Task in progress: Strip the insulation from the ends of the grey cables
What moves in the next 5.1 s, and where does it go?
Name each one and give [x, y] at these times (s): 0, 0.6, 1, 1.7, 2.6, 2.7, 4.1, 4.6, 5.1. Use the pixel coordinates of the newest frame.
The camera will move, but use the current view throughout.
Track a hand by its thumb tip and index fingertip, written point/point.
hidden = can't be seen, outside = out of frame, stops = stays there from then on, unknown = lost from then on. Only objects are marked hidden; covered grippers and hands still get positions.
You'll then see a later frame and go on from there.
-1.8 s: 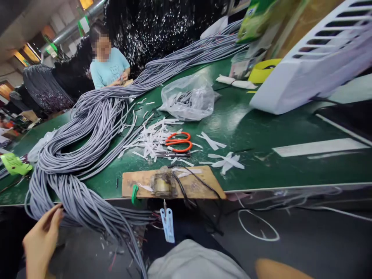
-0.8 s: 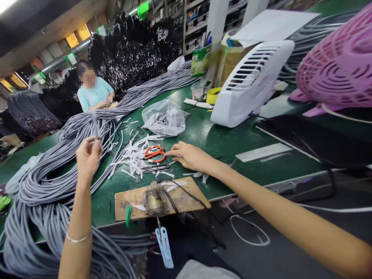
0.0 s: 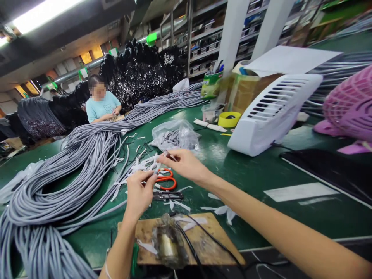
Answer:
thin grey-handled pick tool: [171, 157] [171, 161] [167, 177] [171, 177] [168, 181] [169, 177] [171, 177] [164, 180] [166, 183]
left hand: [155, 175]/[159, 174] [149, 173]/[155, 166] [150, 174]/[154, 165] [152, 174]/[155, 166] [153, 176]/[157, 173] [154, 176]/[157, 175] [152, 176]/[155, 171] [149, 177]/[154, 174] [141, 170]/[146, 169]
right hand: [157, 158]/[160, 164] [164, 159]/[159, 162] [158, 173]/[157, 183] [158, 174]/[165, 189] [158, 175]/[157, 182] [158, 174]/[159, 186] [157, 173]/[159, 184] [156, 177]/[154, 181] [154, 183]/[154, 191]

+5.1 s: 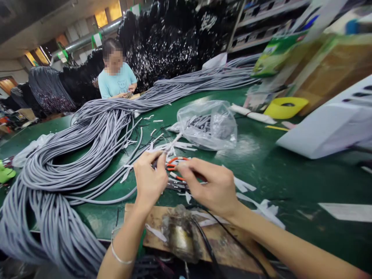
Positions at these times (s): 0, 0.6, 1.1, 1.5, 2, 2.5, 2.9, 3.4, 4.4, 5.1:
grey cable with white-wrapped end: [165, 154] [172, 156] [166, 155] [175, 158] [168, 157] [173, 159] [175, 160] [173, 162] [165, 156] [166, 155]
thin grey-handled pick tool: [195, 173] [194, 166] [197, 168] [197, 165] [191, 184] [194, 164] [204, 164] [200, 165] [204, 162] [202, 184]
left hand: [157, 153]/[162, 153] [169, 159]/[176, 160] [165, 157]/[174, 164] [173, 160]/[177, 159] [163, 157]/[171, 164] [169, 159]/[177, 163] [175, 164]/[177, 160] [174, 163]/[178, 162] [170, 157]/[172, 164] [168, 155]/[171, 159]
right hand: [175, 170]/[172, 179] [177, 157]/[175, 167] [180, 162]/[178, 172] [179, 157]/[180, 171] [176, 177]/[169, 176] [182, 159]/[180, 163] [183, 157]/[181, 168] [181, 160]/[179, 169] [187, 157]/[186, 167] [179, 181]/[181, 193]

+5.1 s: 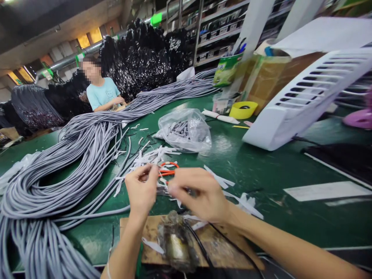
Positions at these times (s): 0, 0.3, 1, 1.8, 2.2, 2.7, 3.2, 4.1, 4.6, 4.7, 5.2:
grey cable with white-wrapped end: [155, 164] [146, 163] [163, 167] [149, 161] [150, 164] [153, 164] [160, 166] [150, 164] [149, 169] [150, 168] [156, 168]
thin grey-handled pick tool: [188, 190] [185, 172] [186, 173] [197, 240] [181, 173] [185, 172] [185, 173] [182, 181] [186, 171] [187, 169] [186, 166]
left hand: [157, 164]/[160, 167] [152, 159]/[157, 176] [168, 169]/[166, 175] [151, 162]/[155, 167] [154, 163]/[156, 176] [157, 164]/[160, 170] [161, 167]/[164, 171] [157, 164]/[157, 173] [162, 167]/[157, 177] [162, 167]/[159, 172] [167, 172]/[163, 175]
right hand: [167, 190]/[171, 201] [168, 168]/[168, 179] [168, 166]/[171, 181] [168, 206]/[160, 209] [168, 165]/[163, 169] [169, 164]/[168, 174] [167, 166]/[164, 175] [167, 175]/[165, 183] [168, 168]/[166, 174] [171, 164]/[169, 172] [163, 168]/[165, 171]

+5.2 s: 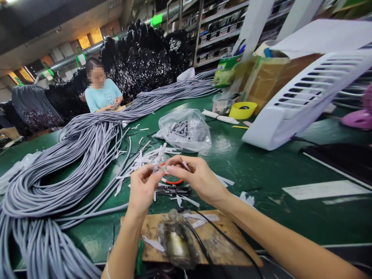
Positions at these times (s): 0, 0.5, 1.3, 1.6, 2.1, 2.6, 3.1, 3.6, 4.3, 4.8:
grey cable with white-wrapped end: [156, 167] [156, 168] [157, 173] [154, 173] [151, 173] [149, 172] [137, 167] [153, 174] [154, 167] [157, 168]
thin grey-handled pick tool: [185, 164] [188, 165] [189, 179] [199, 172] [204, 167] [185, 179] [177, 173] [182, 163] hidden hidden
left hand: [167, 170]/[163, 174] [168, 171]/[165, 173] [171, 173]/[165, 187] [166, 171]/[166, 176] [163, 172]/[163, 182] [163, 169]/[157, 181] [143, 156]/[146, 163] [156, 169]/[160, 177] [155, 169]/[159, 165] [157, 170]/[161, 165]
right hand: [163, 167]/[165, 170] [167, 164]/[171, 175] [164, 169]/[164, 173] [171, 164]/[175, 169] [178, 157]/[178, 166] [162, 175]/[166, 182] [153, 181]/[156, 161] [162, 158]/[162, 165] [168, 165]/[168, 169] [171, 167]/[171, 171]

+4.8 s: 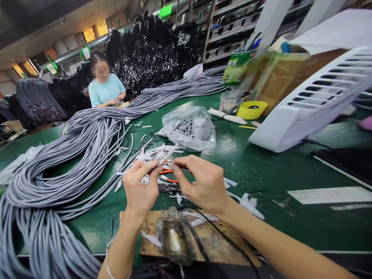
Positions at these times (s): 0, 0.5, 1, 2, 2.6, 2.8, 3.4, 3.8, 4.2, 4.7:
grey cable with white-wrapped end: [158, 164] [159, 165] [164, 168] [163, 166] [162, 170] [164, 171] [151, 162] [157, 167] [152, 170] [163, 170]
thin grey-handled pick tool: hidden hidden hidden hidden hidden hidden hidden [183, 171] [172, 172] [195, 160]
left hand: [158, 166]/[163, 162] [159, 167]/[165, 163] [168, 170]/[163, 162] [167, 167]/[154, 163] [165, 171]/[146, 179] [168, 169]/[147, 177] [154, 163]/[137, 173] [163, 167]/[144, 176] [157, 165]/[135, 173] [175, 171]/[169, 173]
right hand: [173, 165]/[172, 168] [174, 164]/[173, 168] [169, 162]/[172, 170] [171, 162]/[167, 150] [172, 163]/[166, 155] [173, 173]/[161, 149] [167, 162]/[167, 165] [163, 168]/[159, 171] [164, 172]/[160, 177] [170, 160]/[170, 167]

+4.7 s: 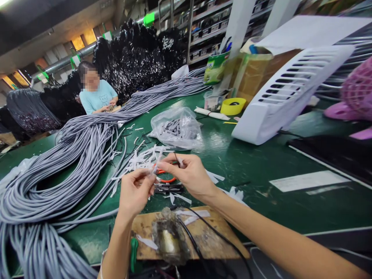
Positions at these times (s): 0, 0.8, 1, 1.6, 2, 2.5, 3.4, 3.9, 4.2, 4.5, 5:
grey cable with white-wrapped end: [152, 173] [155, 172] [151, 174] [150, 175] [142, 171] [137, 170] [152, 174] [154, 174] [146, 176] [146, 173] [151, 174]
thin grey-handled pick tool: [179, 161] hidden hidden [172, 164] [177, 180] [172, 173] hidden hidden hidden [184, 165] hidden
left hand: [161, 173]/[157, 176] [160, 174]/[159, 172] [157, 173]/[155, 169] [153, 172]/[148, 167] [145, 168]/[146, 166] [138, 169]/[139, 165] [151, 175]/[156, 176] [150, 176]/[160, 175] [149, 175]/[144, 175] [149, 172]/[143, 170] [153, 176]/[156, 171]
right hand: [156, 163]/[159, 169] [159, 162]/[168, 178] [189, 142]/[183, 156] [150, 171]/[156, 172] [154, 177]/[157, 179] [153, 173]/[158, 176] [169, 168]/[169, 174] [170, 170]/[168, 177] [162, 172]/[169, 179] [169, 160]/[171, 167] [167, 164]/[167, 168]

